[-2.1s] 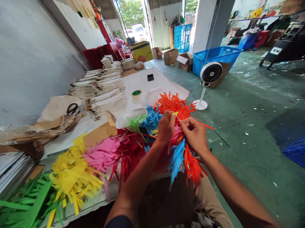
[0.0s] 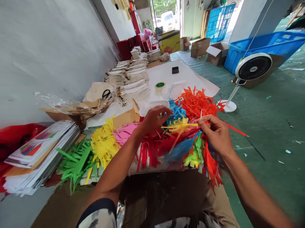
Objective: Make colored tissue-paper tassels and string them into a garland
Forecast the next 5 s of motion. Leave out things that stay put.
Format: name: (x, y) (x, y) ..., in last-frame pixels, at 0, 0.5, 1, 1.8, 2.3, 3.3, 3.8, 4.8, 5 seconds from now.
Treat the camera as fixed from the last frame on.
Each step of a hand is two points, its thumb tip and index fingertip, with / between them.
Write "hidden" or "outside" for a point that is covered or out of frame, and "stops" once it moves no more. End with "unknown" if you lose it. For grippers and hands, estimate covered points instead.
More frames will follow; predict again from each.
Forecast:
multicolored tissue-paper tassel garland: (195, 147) (196, 146) (202, 148) (199, 150) (200, 150) (200, 150) (198, 149) (201, 148) (206, 148)
light green tissue-paper tassel: (157, 113) (154, 111) (194, 119) (194, 121) (196, 121) (195, 121) (187, 124) (193, 126) (200, 127)
left hand: (168, 116)/(173, 116) (159, 107)/(160, 105) (200, 120)/(196, 119) (200, 122)/(196, 121) (202, 122)/(196, 121) (202, 121)/(195, 121) (197, 115)/(190, 115) (203, 111)/(202, 113) (209, 109)/(209, 109)
right hand: (199, 121)/(198, 123) (200, 122)/(199, 123) (203, 117)/(202, 119) (199, 120)/(198, 120) (200, 121)/(199, 120) (201, 120)/(201, 121) (198, 120)/(196, 123) (204, 121)/(199, 118) (209, 116)/(206, 121)

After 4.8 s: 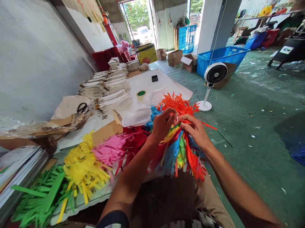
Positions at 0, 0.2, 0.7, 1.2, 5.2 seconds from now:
multicolored tissue-paper tassel garland: (181, 149) (185, 148) (201, 149) (203, 146) outside
light green tissue-paper tassel: (173, 130) (178, 130) (193, 124) (197, 120) outside
left hand: (178, 115)/(178, 117) (182, 112)/(183, 113) (209, 137)/(193, 135) (209, 131)/(192, 130) outside/(249, 214)
right hand: (180, 124)/(176, 121) (183, 119)/(182, 123) (201, 116)/(201, 120) (207, 116)/(206, 119) outside/(251, 169)

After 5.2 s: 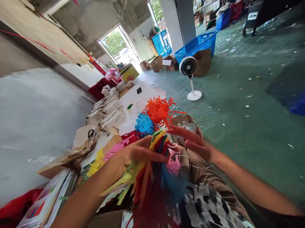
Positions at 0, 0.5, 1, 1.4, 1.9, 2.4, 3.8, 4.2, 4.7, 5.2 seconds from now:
multicolored tissue-paper tassel garland: (155, 174) (155, 193) (170, 209) (173, 211) (173, 201) (168, 197) (169, 167) (175, 179) (172, 180) (154, 156)
light green tissue-paper tassel: (131, 177) (162, 160) (173, 177) (176, 184) (176, 176) (172, 165) (163, 169) (167, 183) (165, 186) (148, 156)
left hand: (167, 160)/(171, 150) (172, 183)/(177, 176) (173, 181)/(184, 195) (178, 189)/(192, 197) (188, 200)/(191, 192) (177, 199)/(184, 193) (172, 178)/(178, 144) (179, 182)/(190, 156) (175, 188)/(191, 169) (158, 153)/(160, 152)
right hand: (185, 144)/(171, 129) (179, 156)/(184, 169) (184, 180)/(188, 184) (178, 185)/(188, 189) (174, 175)/(180, 181) (168, 168)/(170, 170) (167, 162)/(169, 159) (166, 166)/(169, 163) (168, 163)/(168, 161) (171, 145)/(173, 147)

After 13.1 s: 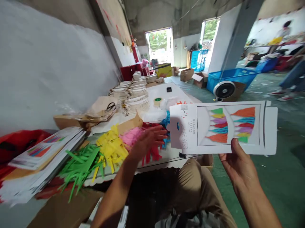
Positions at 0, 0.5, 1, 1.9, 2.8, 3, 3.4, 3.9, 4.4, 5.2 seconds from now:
white printed tassel packaging box: (223, 129) (228, 151) (237, 187) (214, 174) (205, 181) (204, 183) (202, 182) (203, 167) (204, 169) (209, 163)
left hand: (159, 135)/(166, 132) (225, 176)/(218, 118) (241, 165)/(236, 156) (220, 162)/(219, 158) (212, 168)/(209, 163) (212, 169)/(208, 162) (209, 166)/(205, 159) (197, 152)/(193, 145) (202, 155)/(198, 150) (205, 155)/(198, 144)

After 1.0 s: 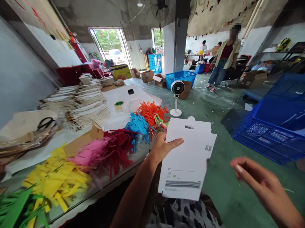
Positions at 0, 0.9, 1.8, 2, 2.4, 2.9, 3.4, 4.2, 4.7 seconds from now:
white printed tassel packaging box: (186, 158) (173, 156) (169, 165) (169, 167) (168, 167) (166, 155) (166, 156) (170, 150) (168, 155)
left hand: (184, 141)/(183, 136) (174, 145)/(176, 143) (173, 152)/(171, 150) (173, 153)/(170, 149) (170, 152)/(168, 147) (160, 144)/(157, 140) (164, 145)/(161, 142) (166, 144)/(161, 137) (170, 149)/(166, 136)
right hand: (231, 168)/(231, 170) (185, 141)/(184, 132) (182, 152)/(183, 152) (180, 153)/(181, 152) (180, 152)/(176, 149) (190, 138)/(188, 126) (175, 142)/(173, 141) (180, 142)/(183, 129) (171, 146)/(170, 140)

